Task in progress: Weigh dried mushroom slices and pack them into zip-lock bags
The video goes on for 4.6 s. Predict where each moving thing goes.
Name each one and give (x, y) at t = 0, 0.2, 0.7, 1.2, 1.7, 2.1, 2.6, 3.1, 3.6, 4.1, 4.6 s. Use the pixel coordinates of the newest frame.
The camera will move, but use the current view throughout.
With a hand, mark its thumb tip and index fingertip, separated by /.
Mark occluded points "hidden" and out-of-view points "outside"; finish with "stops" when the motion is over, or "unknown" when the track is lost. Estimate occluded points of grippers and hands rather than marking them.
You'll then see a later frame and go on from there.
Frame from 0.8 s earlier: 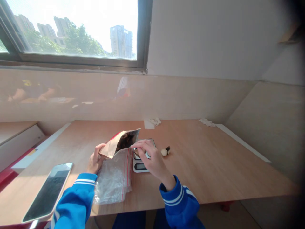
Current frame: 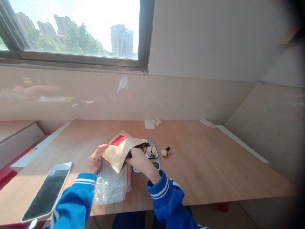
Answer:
brown paper pouch: (120, 149) (120, 149) (118, 143) (105, 129) (104, 129) (113, 134) (118, 145) (117, 146) (118, 147) (119, 148) (116, 139)
pale round mushroom slice: (151, 151) (151, 151) (154, 147) (156, 143) (159, 140) (159, 136) stops
brown dark-edged mushroom slice: hidden hidden (141, 140) (148, 152) (158, 148) (161, 149) (163, 155) (165, 157) stops
long pale mushroom slice: hidden hidden hidden hidden hidden hidden hidden hidden hidden (128, 148) (140, 140)
left hand: (104, 156)/(107, 147) (104, 156)/(107, 146) (106, 153)/(104, 145) (104, 149)/(99, 145) (104, 149)/(98, 145) (105, 151)/(101, 144) (105, 155)/(103, 146) (105, 155)/(104, 146) (105, 155)/(105, 146) (106, 154)/(106, 146) (106, 152)/(103, 145)

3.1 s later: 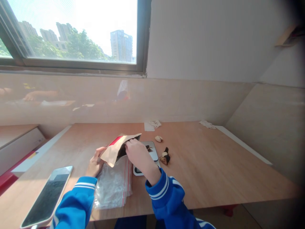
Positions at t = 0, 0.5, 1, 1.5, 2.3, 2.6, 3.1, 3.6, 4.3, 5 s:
brown paper pouch: (117, 149) (118, 150) (119, 151) (116, 142) (101, 135) stops
clear zip-lock bag: (112, 184) (112, 184) (112, 184) (112, 184) (112, 184) (112, 184) (112, 184) (121, 170) (149, 159) (141, 160)
long pale mushroom slice: hidden hidden (128, 151) (140, 143) (150, 152) (150, 152) (150, 152) (150, 152) hidden hidden
left hand: (106, 158)/(105, 149) (106, 158)/(106, 149) (106, 157)/(106, 150) (106, 155)/(104, 148) (102, 152)/(86, 144) (92, 153)/(79, 148) (130, 175)/(129, 160) (126, 167)/(125, 151) (144, 177)/(149, 154) (129, 159)/(135, 151)
right hand: (128, 147)/(124, 149) (127, 151)/(126, 150) (132, 157)/(130, 154) (141, 150)/(141, 147) (155, 155)/(156, 151) (167, 163)/(166, 157) (165, 166)/(163, 155) (166, 164)/(165, 156) (146, 169)/(143, 168) (147, 168)/(148, 171)

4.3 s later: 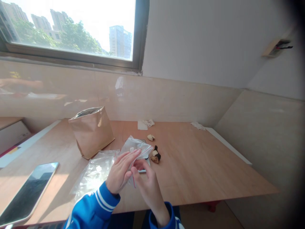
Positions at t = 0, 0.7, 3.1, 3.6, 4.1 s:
clear zip-lock bag: (135, 156) (128, 157) hidden hidden (112, 161)
broad tan mushroom slice: hidden hidden (128, 151) (132, 155) (127, 173)
left hand: (131, 175)/(138, 152) (117, 157)/(124, 148) unknown
right hand: (134, 167)/(130, 166) (135, 166)/(136, 169) (131, 156)/(130, 147) (133, 158)/(129, 156) (132, 161)/(129, 156)

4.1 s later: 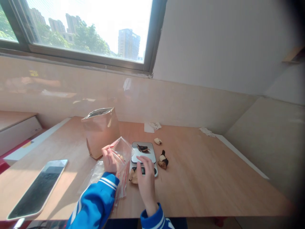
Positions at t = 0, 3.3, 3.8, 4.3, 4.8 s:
clear zip-lock bag: (121, 163) (130, 159) (137, 175) (146, 179) (145, 182)
right hand: (139, 163)/(137, 158) (136, 159)/(136, 154) (156, 163)/(148, 165) (168, 166)/(159, 164) (164, 167)/(157, 164)

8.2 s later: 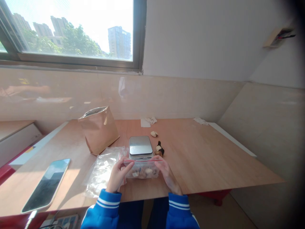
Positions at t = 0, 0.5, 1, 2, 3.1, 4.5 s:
clear zip-lock bag: (142, 169) (142, 169) (142, 171) (143, 172) (142, 171) (150, 170)
left hand: (134, 163)/(134, 161) (133, 164)/(132, 166) (137, 167)/(138, 167) (140, 167)/(139, 170) (142, 165)/(141, 166) unknown
right hand: (155, 162)/(152, 162) (152, 162)/(153, 165) (151, 166)/(150, 165) (146, 168)/(145, 166) (143, 165)/(142, 165) (175, 153)/(160, 155)

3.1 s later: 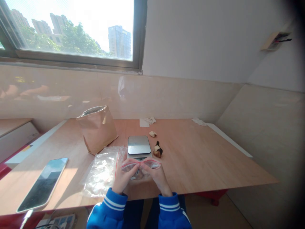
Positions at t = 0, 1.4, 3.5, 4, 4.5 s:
clear zip-lock bag: (141, 171) (148, 170) (176, 146) stops
mushroom slice with dark stem: (157, 147) hidden (136, 138) stops
brown dark-edged mushroom slice: (158, 153) (158, 153) (137, 142) (138, 144) (138, 145)
right hand: (141, 165)/(140, 164) (173, 153)/(158, 155) (134, 139)/(133, 139) (134, 145)/(133, 136) (139, 145)/(140, 138)

